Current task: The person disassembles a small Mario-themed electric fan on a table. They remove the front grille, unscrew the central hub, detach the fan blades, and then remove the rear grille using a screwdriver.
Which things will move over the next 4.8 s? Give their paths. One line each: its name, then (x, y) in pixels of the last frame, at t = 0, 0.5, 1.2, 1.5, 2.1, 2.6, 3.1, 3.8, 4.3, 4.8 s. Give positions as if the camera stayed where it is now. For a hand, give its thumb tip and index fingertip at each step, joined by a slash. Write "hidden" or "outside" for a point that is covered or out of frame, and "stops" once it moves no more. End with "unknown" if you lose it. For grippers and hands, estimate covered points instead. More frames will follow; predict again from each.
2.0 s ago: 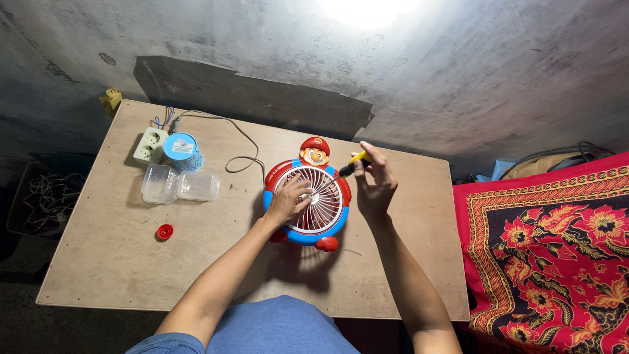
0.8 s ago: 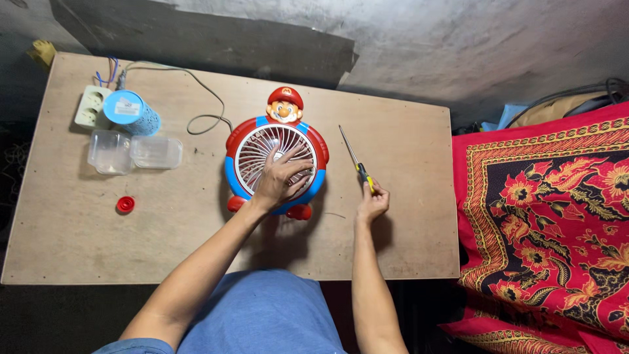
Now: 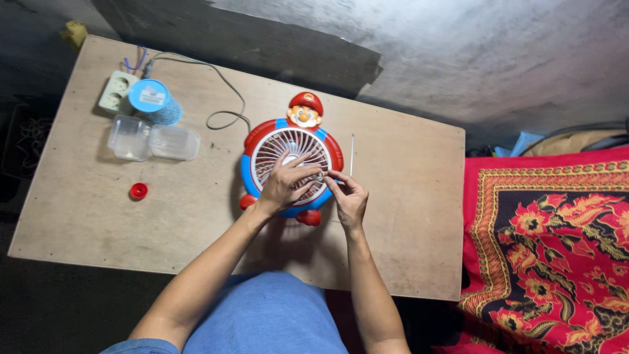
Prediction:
round white fan grille: (290, 165) (290, 165) (290, 165) (290, 165) (290, 165) (296, 161) (301, 158) (303, 150) (229, 138) (132, 170)
small white hub cap: (323, 176) (241, 160) (169, 167) (173, 173) (160, 172) (147, 172) stops
left hand: (312, 185)/(320, 170) (242, 169)/(241, 149) (168, 171)/(170, 166) (171, 177)/(173, 171) (194, 158)/(193, 144) (276, 164)/(279, 146) (282, 168)/(288, 145) (283, 161)/(287, 135) (215, 134)/(191, 106) (120, 157)/(105, 152)
right hand: (329, 180)/(330, 172) (258, 163)/(258, 156) (182, 169)/(185, 167) (187, 178)/(190, 174) (218, 158)/(222, 149) (321, 169)/(323, 153) (324, 178)/(325, 151) (344, 147)/(350, 137) (293, 134)/(296, 120) (188, 165)/(194, 154)

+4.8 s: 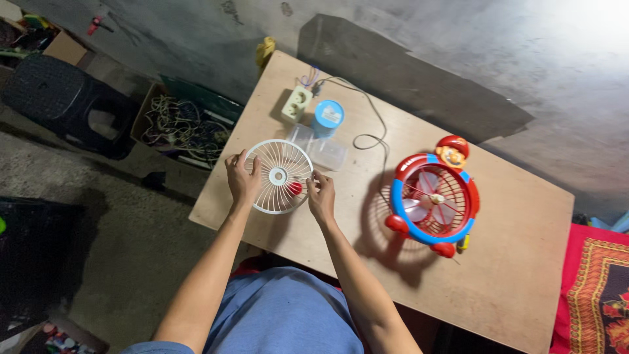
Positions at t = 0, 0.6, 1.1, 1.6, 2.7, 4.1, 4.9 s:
yellow and black screwdriver: (465, 239) (465, 239) (465, 239) (465, 239) (505, 217) (531, 204) (522, 205)
round white fan grille: (278, 176) (260, 177) (250, 180) stops
left hand: (259, 158)/(246, 150) (252, 169)/(235, 159) (325, 172)/(319, 147) (420, 204)/(422, 180) (464, 177)/(478, 172) (413, 203)/(420, 196) (414, 205)/(421, 196)
right hand: (309, 179)/(314, 170) (289, 191)/(296, 172) (353, 188)/(369, 171) (469, 217)/(478, 206) (481, 226)/(485, 211) (491, 195)/(509, 183) (481, 197)/(506, 182)

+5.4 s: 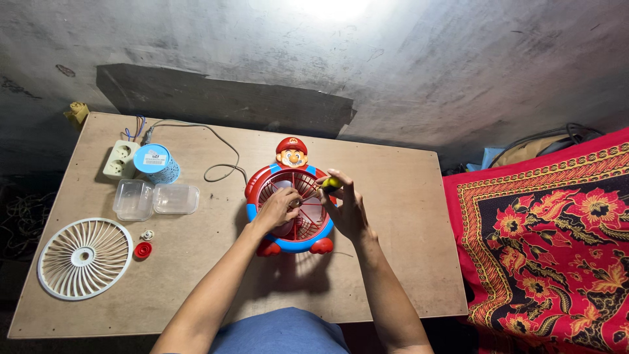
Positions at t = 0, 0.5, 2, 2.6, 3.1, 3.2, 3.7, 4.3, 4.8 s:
yellow and black screwdriver: (323, 189) (321, 182) (317, 188) (318, 187) (316, 185) (316, 185) (314, 188) stops
right hand: (321, 193)/(331, 171) (319, 172)/(331, 170) (323, 184)/(324, 177) (323, 179)/(326, 176) (312, 180)/(324, 172) (320, 179)/(328, 175) (312, 192)/(323, 175) (317, 190)/(320, 173) (317, 197)/(310, 183)

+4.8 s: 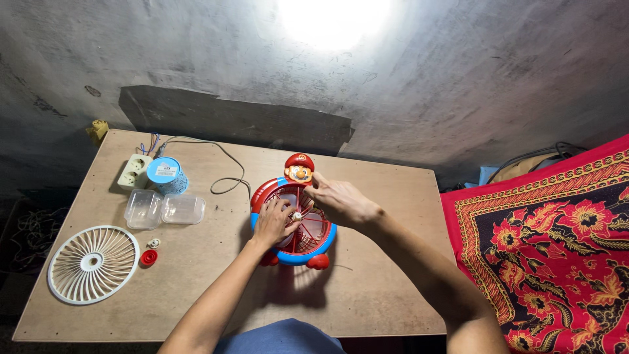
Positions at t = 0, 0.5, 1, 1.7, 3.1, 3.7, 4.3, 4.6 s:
right hand: (319, 207)/(313, 193) (318, 200)/(321, 187) (311, 192)/(325, 186) (312, 192)/(327, 188) (315, 202)/(327, 190) (329, 200)/(331, 196) (311, 197)/(314, 178) (311, 207)/(310, 180)

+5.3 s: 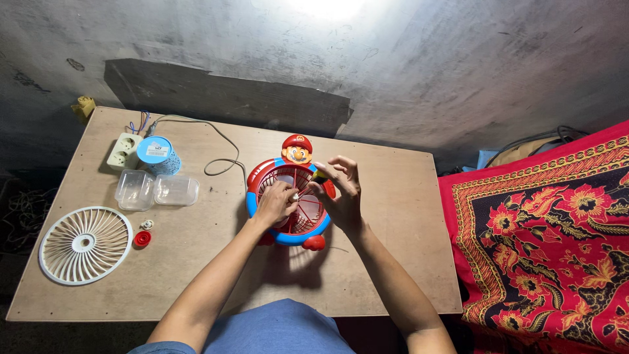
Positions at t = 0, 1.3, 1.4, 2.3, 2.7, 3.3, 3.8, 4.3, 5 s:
left hand: (295, 204)/(296, 191) (295, 205)/(296, 191) (295, 205)/(296, 191) (295, 205)/(296, 191) (295, 205)/(296, 189) (291, 204)/(296, 188) (290, 204)/(283, 192) stops
right hand: (310, 186)/(318, 165) (309, 178)/(323, 161) (309, 178)/(323, 162) (332, 170)/(327, 150) (322, 169)/(330, 150) (317, 170)/(328, 157) (310, 174)/(319, 160) (322, 171)/(325, 156) (341, 163)/(342, 144)

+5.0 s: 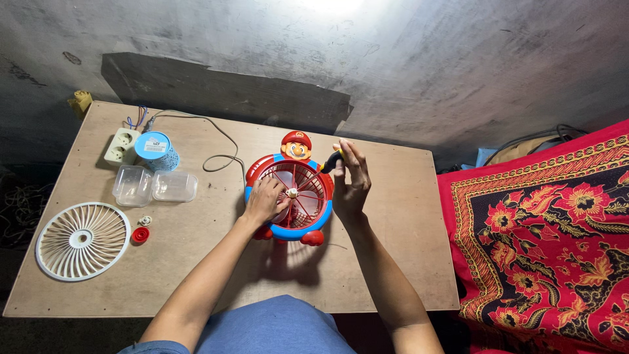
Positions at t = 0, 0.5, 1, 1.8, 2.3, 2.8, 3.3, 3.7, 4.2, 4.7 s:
yellow and black screwdriver: (323, 170) (310, 173) (309, 172) (309, 173) (305, 175) (310, 183) stops
right hand: (340, 161)/(342, 141) (324, 164)/(324, 147) (322, 164)/(321, 149) (321, 164)/(320, 149) (310, 169)/(313, 150) (323, 177)/(331, 182) stops

